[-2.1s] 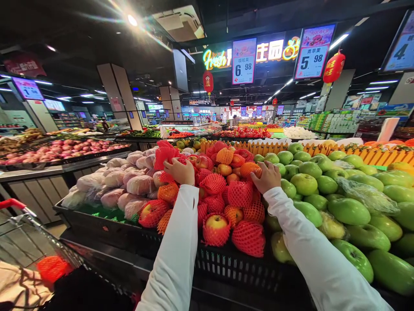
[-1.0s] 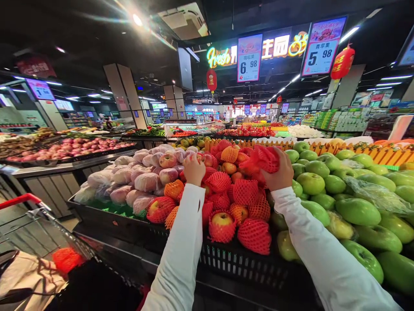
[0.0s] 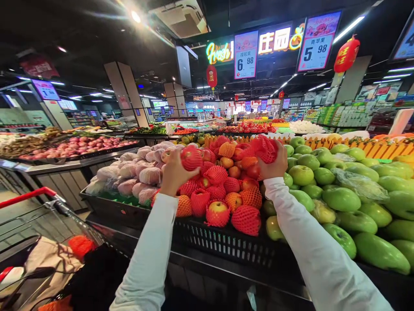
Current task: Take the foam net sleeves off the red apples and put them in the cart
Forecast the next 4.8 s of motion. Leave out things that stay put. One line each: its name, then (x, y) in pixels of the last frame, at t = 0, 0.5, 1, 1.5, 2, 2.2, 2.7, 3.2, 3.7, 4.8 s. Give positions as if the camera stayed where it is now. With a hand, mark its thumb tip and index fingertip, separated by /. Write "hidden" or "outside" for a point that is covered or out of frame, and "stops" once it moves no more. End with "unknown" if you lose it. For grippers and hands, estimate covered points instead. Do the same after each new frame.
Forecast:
bunch of red foam net sleeves: (263, 149) (264, 150) (262, 149) (264, 151) (265, 151) (262, 152) (255, 153) (274, 158) (285, 164) (285, 164)
apple in red foam net: (191, 158) (194, 166) (185, 173) stops
red apple: hidden hidden hidden hidden (234, 158) (220, 139) (234, 155) (224, 153) (229, 154) (245, 159)
left hand: (199, 171)/(188, 152) (199, 164)/(187, 161) (235, 172)/(239, 170) (238, 169)/(240, 171) (236, 166)/(232, 152) (231, 140)/(218, 138) (234, 149)/(237, 149) (220, 146)/(226, 148) (223, 148)/(232, 147) (238, 153)/(242, 155)
right hand: (258, 156)/(273, 140) (258, 156)/(272, 141) (261, 154)/(276, 141) (262, 157)/(277, 142) (262, 157)/(279, 142) (259, 159)/(276, 144) (255, 157)/(264, 145) (265, 157)/(281, 146) (259, 155)/(256, 162) (242, 171)/(252, 148)

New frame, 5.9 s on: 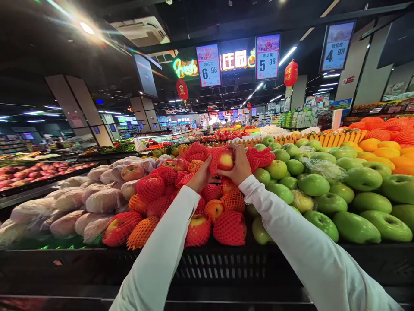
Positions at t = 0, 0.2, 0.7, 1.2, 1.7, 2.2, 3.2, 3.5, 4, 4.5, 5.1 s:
red apple: (224, 161) (222, 162) (219, 162) (226, 165) (213, 163) (170, 175) (169, 181) stops
red foam net sleeve: (219, 161) (219, 162) (217, 162) (226, 165) (213, 163) (170, 175) (169, 181) stops
apple in orange foam net: (195, 167) (195, 167) (195, 167) (195, 167) (195, 167) (195, 167) (202, 167) (198, 155) (167, 156) (168, 158) (149, 167)
left hand: (214, 154)/(224, 158) (217, 157)/(226, 161) (218, 154)/(227, 159) (232, 183)/(227, 155) (225, 175)/(217, 151) (180, 181)/(159, 164) (206, 176)/(199, 162) (204, 164)/(194, 150) (178, 159)/(155, 154) (179, 159)/(155, 156) (210, 181)/(204, 176)
right hand: (215, 170)/(224, 147) (215, 169)/(222, 146) (211, 177)/(217, 149) (226, 153)/(230, 158) (217, 160)/(226, 148) (230, 156)/(238, 141) (230, 158)/(236, 143) (231, 157)/(236, 143) (230, 158)/(235, 144) (230, 158)/(235, 145) (237, 162)/(241, 152)

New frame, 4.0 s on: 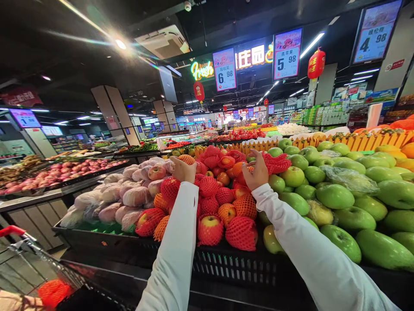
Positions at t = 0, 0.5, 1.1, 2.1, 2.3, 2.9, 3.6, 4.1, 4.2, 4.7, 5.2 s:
apple in orange foam net: (186, 162) (186, 162) (172, 171) stops
red apple: (227, 162) (227, 162) (227, 162) (227, 162) (227, 162) (220, 162) (226, 161) (219, 158) (219, 158) (223, 162) (230, 165)
red foam net sleeve: hidden hidden hidden hidden hidden hidden (242, 161) (235, 161) (235, 159) (229, 163) (232, 165)
left hand: (194, 163)/(175, 159) (195, 163)/(175, 160) (223, 184)/(218, 179) (224, 187)/(219, 179) (225, 187)/(220, 178) (225, 162)/(216, 160) (223, 156)/(227, 156) (208, 150)/(223, 154) (209, 150)/(225, 155) (214, 150)/(227, 153) (224, 156)/(233, 159)
right hand: (243, 165)/(249, 151) (243, 165)/(248, 152) (250, 168)/(254, 158) (257, 164)/(263, 147) (259, 166)/(262, 151) (254, 159)/(258, 160) (246, 157)/(248, 159) (241, 168)/(235, 156) (238, 171)/(235, 154) (236, 176)/(234, 155) (234, 176)/(235, 155)

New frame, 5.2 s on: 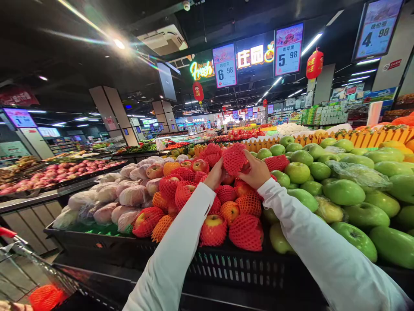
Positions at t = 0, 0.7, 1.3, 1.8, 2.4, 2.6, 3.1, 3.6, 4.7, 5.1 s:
red apple: (233, 161) (228, 157) (237, 162) (222, 158) (213, 163) (213, 161) (213, 161) (213, 161) hidden hidden
red foam net sleeve: (235, 160) (230, 155) (237, 163) (223, 158) (213, 161) (213, 160) (213, 160) (213, 160) hidden hidden
red-yellow apple: (228, 179) (228, 179) (228, 179) (228, 179) (228, 179) (228, 179) (230, 176) (230, 164) (229, 158) (223, 158)
left hand: (226, 152)/(236, 155) (228, 152)/(228, 152) (237, 159)/(238, 158) (230, 161)/(217, 149) (223, 179)/(219, 168) (224, 180)/(229, 162) (228, 177)/(230, 176) (236, 171)/(228, 164) (235, 165)/(228, 148) (217, 148)/(225, 152)
right hand: (237, 173)/(237, 150) (240, 158)/(250, 137) (233, 174)/(237, 151) (234, 167)/(244, 145) (236, 163)/(244, 145) (238, 162)/(245, 145) stops

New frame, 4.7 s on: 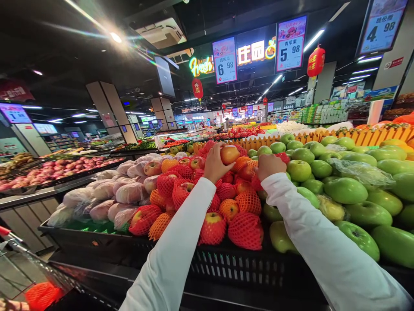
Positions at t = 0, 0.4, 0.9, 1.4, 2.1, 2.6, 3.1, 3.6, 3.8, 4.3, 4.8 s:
red-yellow apple: (229, 155) (223, 155) (231, 167) (227, 158) (223, 156) (218, 153) (225, 151) (229, 156) (230, 156) (241, 160) (235, 159)
red foam net sleeve: hidden (244, 172) (252, 166) (243, 154) (239, 162) (239, 158) (241, 157) (240, 158) (237, 157) (243, 159) (234, 158)
left hand: (234, 163)/(228, 145) (216, 145)/(225, 149) (229, 158)/(240, 155) (223, 149)/(228, 149) (217, 146)/(222, 147) (214, 144)/(219, 147) (222, 145)/(224, 145) (230, 150)/(231, 149) (224, 147)/(230, 148) (234, 153)/(240, 159) (228, 153)/(227, 155)

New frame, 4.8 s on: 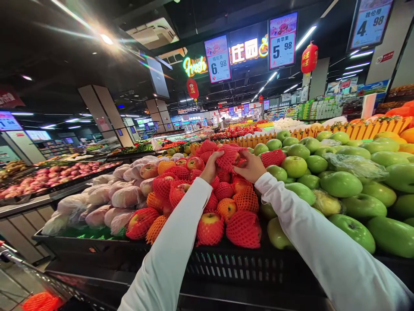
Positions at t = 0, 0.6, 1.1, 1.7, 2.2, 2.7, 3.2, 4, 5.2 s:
red-yellow apple: (230, 157) (231, 155) (239, 155) (242, 151) (220, 155) (210, 163) (212, 165) (212, 165) hidden
red foam net sleeve: (230, 157) (231, 154) (239, 154) (239, 151) (221, 155) (211, 163) (212, 165) (212, 165) hidden
streaky red apple: hidden hidden hidden hidden (240, 163) (240, 164) (249, 155) stops
red apple: hidden hidden hidden hidden hidden hidden hidden (226, 171) (223, 151)
left hand: (223, 152)/(223, 154) (226, 149)/(226, 154) (234, 156)/(227, 153) (229, 151)/(221, 150) (228, 160)/(216, 144) (214, 172)/(210, 155) (231, 171)/(233, 162) (241, 177)/(232, 171) (225, 153)/(218, 151)
right hand: (231, 167)/(233, 154) (226, 170)/(233, 141) (229, 166)/(243, 147) (235, 161)/(246, 143) (237, 168)/(246, 146) (240, 178)/(245, 161) (241, 161)/(252, 145) (242, 156)/(255, 138) (240, 157)/(253, 141)

